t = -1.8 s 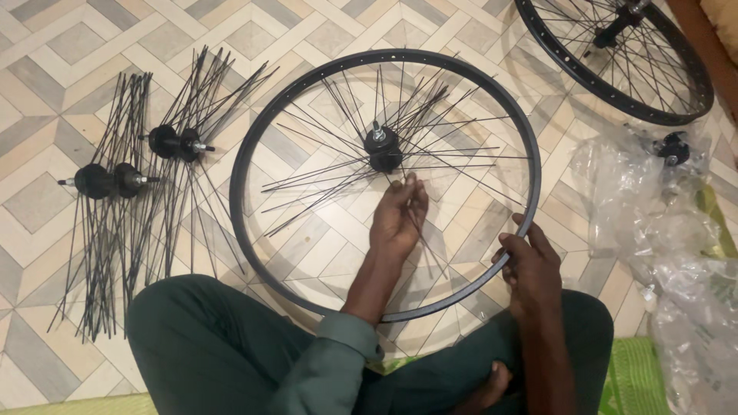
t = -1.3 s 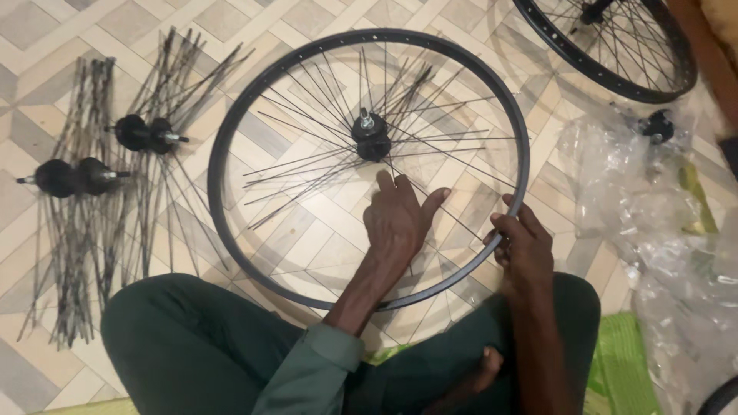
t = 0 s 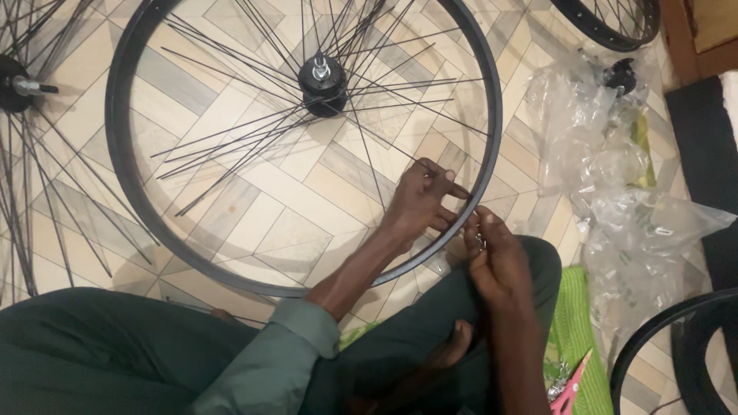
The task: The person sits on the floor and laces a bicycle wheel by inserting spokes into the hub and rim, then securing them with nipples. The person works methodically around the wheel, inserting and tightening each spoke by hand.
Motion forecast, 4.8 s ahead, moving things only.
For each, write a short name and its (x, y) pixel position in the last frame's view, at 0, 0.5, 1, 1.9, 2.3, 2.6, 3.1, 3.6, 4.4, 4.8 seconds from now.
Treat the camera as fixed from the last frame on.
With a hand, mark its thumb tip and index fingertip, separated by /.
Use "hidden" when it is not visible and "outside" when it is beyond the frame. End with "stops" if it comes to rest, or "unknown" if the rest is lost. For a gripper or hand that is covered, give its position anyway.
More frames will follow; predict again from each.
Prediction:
partly laced black bicycle wheel: (304, 124) (301, 122) (280, 117) (281, 119) (280, 121) (280, 123) (283, 119) (297, 121) (292, 130) (287, 128)
thin black spoke: (406, 156) (406, 157) (404, 150) (410, 154) (412, 159) (410, 160) (409, 156) (425, 128) stops
thin black spoke: (370, 161) (370, 161) (370, 161) (370, 161) (370, 161) (370, 161) (370, 161) (397, 165) (412, 143) (415, 143)
left hand: (450, 171)/(445, 176) (455, 176)/(450, 181) (439, 159)/(431, 167) (442, 157)/(434, 169) (442, 157)/(435, 172) (440, 158)/(433, 173) (429, 182)/(418, 158) (432, 208)/(432, 208) (451, 170)/(444, 179) (457, 176)/(448, 187)
right hand: (490, 219)/(479, 213) (486, 218)/(480, 213) (474, 201)/(476, 193) (489, 184)/(477, 181) (481, 188)/(475, 181) (485, 187)/(475, 180) (458, 187)/(460, 197) (489, 179)/(476, 180) (484, 220)/(480, 224) (475, 210)/(475, 203)

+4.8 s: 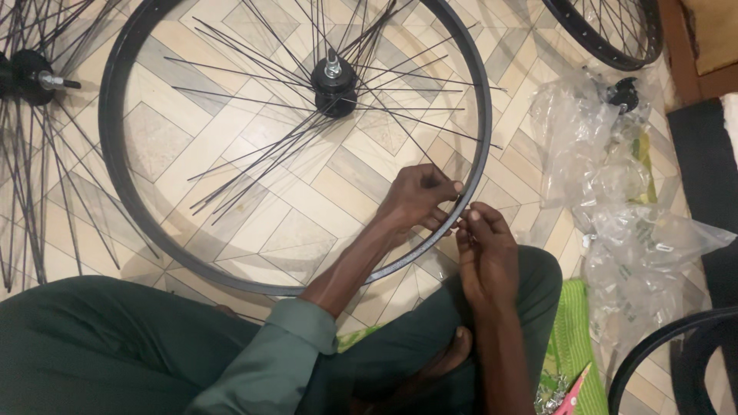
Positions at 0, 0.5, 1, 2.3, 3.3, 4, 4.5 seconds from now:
left hand: (459, 182)/(450, 193) (448, 174)/(442, 176) (448, 176)/(443, 179) (453, 179)/(444, 182) (302, 148)/(294, 120) (325, 163)/(317, 126) (321, 166)/(310, 151)
right hand: (476, 216)/(476, 209) (472, 210)/(472, 204) (474, 198)/(470, 197) (483, 201)/(459, 211) (433, 214)/(436, 208) (449, 210)/(448, 207) (449, 211)/(449, 207)

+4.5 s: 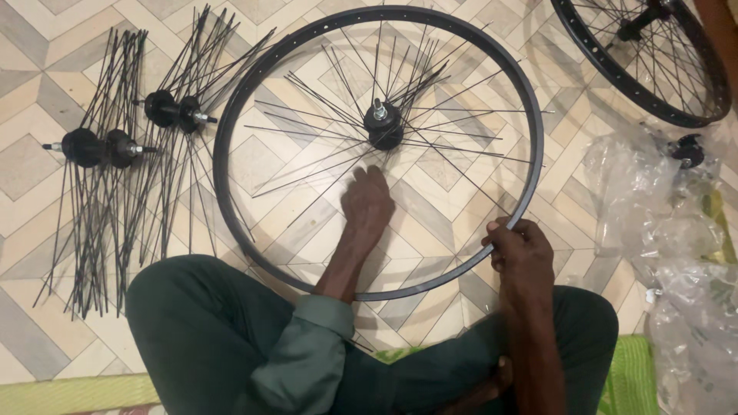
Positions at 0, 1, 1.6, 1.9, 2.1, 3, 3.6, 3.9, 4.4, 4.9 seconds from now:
thin black spoke: hidden hidden hidden hidden hidden hidden (420, 207) (420, 207) (438, 204) (451, 192)
left hand: (382, 189)/(375, 176) (407, 165)/(414, 150) (373, 134)/(376, 118) (394, 160)/(385, 144) (405, 148)/(412, 151) (372, 151)/(386, 153) (392, 148)/(394, 156) (380, 152)/(385, 150) (430, 180)/(438, 169) (487, 221)/(489, 229)
right hand: (493, 226)/(495, 225) (506, 226)/(505, 223) (498, 224)/(496, 223) (505, 224)/(502, 222) (507, 224)/(505, 221) (505, 223)/(503, 221) (506, 220)/(504, 219) (506, 223)/(503, 220) (521, 216)/(517, 213) (522, 215)/(515, 215)

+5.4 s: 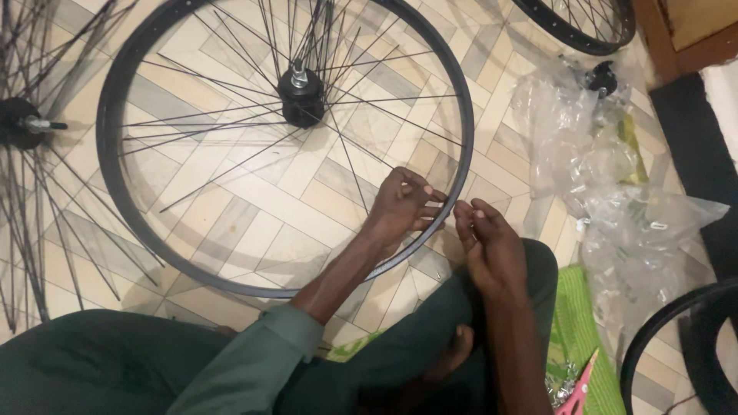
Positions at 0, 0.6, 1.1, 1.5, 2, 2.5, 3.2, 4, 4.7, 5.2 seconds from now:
partly laced black bicycle wheel: (286, 134) (273, 132) (272, 134) (274, 133) (283, 138) (304, 136) (314, 139) (306, 140) (298, 141) (286, 133)
thin black spoke: (386, 164) (374, 155) (373, 155) (375, 157) (374, 157) (389, 165) (393, 169) hidden hidden hidden
thin black spoke: (353, 173) (353, 173) (353, 173) (353, 173) (353, 173) (353, 173) (353, 173) (353, 173) (394, 154) (385, 146)
left hand: (429, 185)/(424, 183) (414, 168)/(413, 173) (414, 172)/(410, 173) (416, 174)/(411, 178) (421, 176)/(397, 179) (450, 201)/(448, 169) (454, 186)/(455, 157) (437, 204)/(437, 164) (443, 184)/(431, 187) (424, 176)/(417, 179)
right hand: (479, 216)/(475, 204) (469, 196)/(466, 190) (445, 205)/(453, 197) (448, 206)/(455, 197) (448, 207)/(451, 197) (454, 209)/(457, 199) (461, 209)/(464, 200) (461, 211)/(467, 200) (486, 203)/(482, 199) (466, 211)/(466, 201)

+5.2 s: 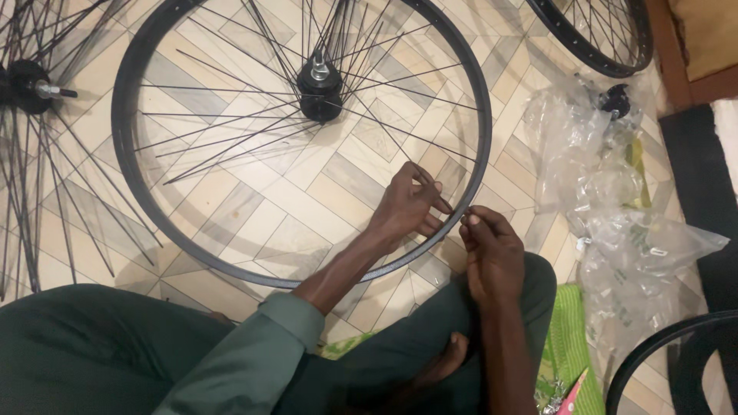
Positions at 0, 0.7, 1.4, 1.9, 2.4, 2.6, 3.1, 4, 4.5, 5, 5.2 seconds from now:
partly laced black bicycle wheel: (302, 126) (302, 125) (302, 126) (304, 125) (314, 127) (317, 131) (324, 135) (326, 136) (338, 136) (342, 134) (346, 134)
left hand: (437, 182)/(429, 184) (439, 182)/(428, 182) (439, 179)/(431, 181) (438, 180)/(431, 181) (463, 201)/(466, 190) (464, 208)/(474, 180) (466, 206)/(478, 174) (460, 209)/(468, 180) (314, 115)/(314, 88) (316, 98)/(318, 88) (315, 131)/(315, 114)
right hand: (475, 220)/(475, 211) (458, 224)/(466, 217) (462, 218)/(462, 214) (461, 219)/(464, 212) (463, 219)/(469, 210) (463, 224)/(468, 213) (466, 228)/(470, 220) (477, 221)/(475, 213) (466, 223)/(466, 212) (476, 218)/(475, 204) (481, 212)/(481, 198)

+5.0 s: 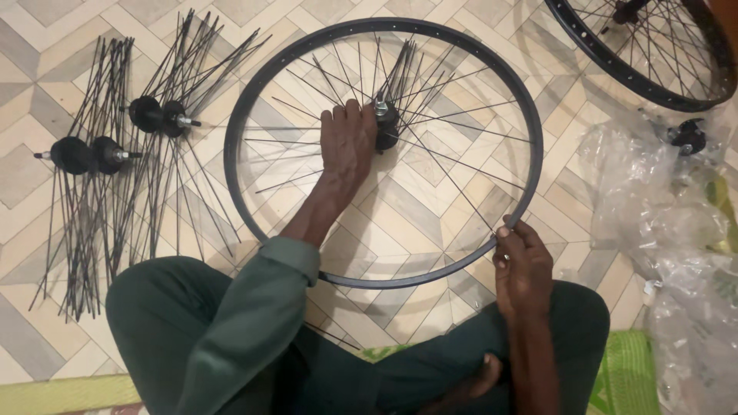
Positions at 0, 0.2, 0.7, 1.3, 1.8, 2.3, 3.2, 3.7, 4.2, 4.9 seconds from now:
partly laced black bicycle wheel: (383, 152) (386, 153) (386, 150) (386, 151) (386, 151) (379, 150) (361, 146) (361, 146) (363, 145) (366, 141)
thin black spoke: hidden hidden (415, 213) (412, 210) (431, 202) (444, 196) (442, 179) stops
left hand: (364, 123)/(365, 115) (362, 151)/(363, 137) (414, 170)/(408, 172) (373, 150)/(391, 155) (437, 201)/(435, 182) (477, 208)/(476, 216) (481, 193)/(474, 200) (482, 194)/(473, 201) (479, 198)/(471, 204) (489, 200)/(473, 196)
right hand: (504, 233)/(505, 221) (509, 227)/(511, 215) (520, 216)/(517, 206) (519, 217)/(517, 208) (521, 215)/(519, 206) (527, 233)/(539, 224) (512, 231)/(516, 226) (501, 237)/(509, 232) (502, 239)/(511, 231) (496, 231)/(506, 218)

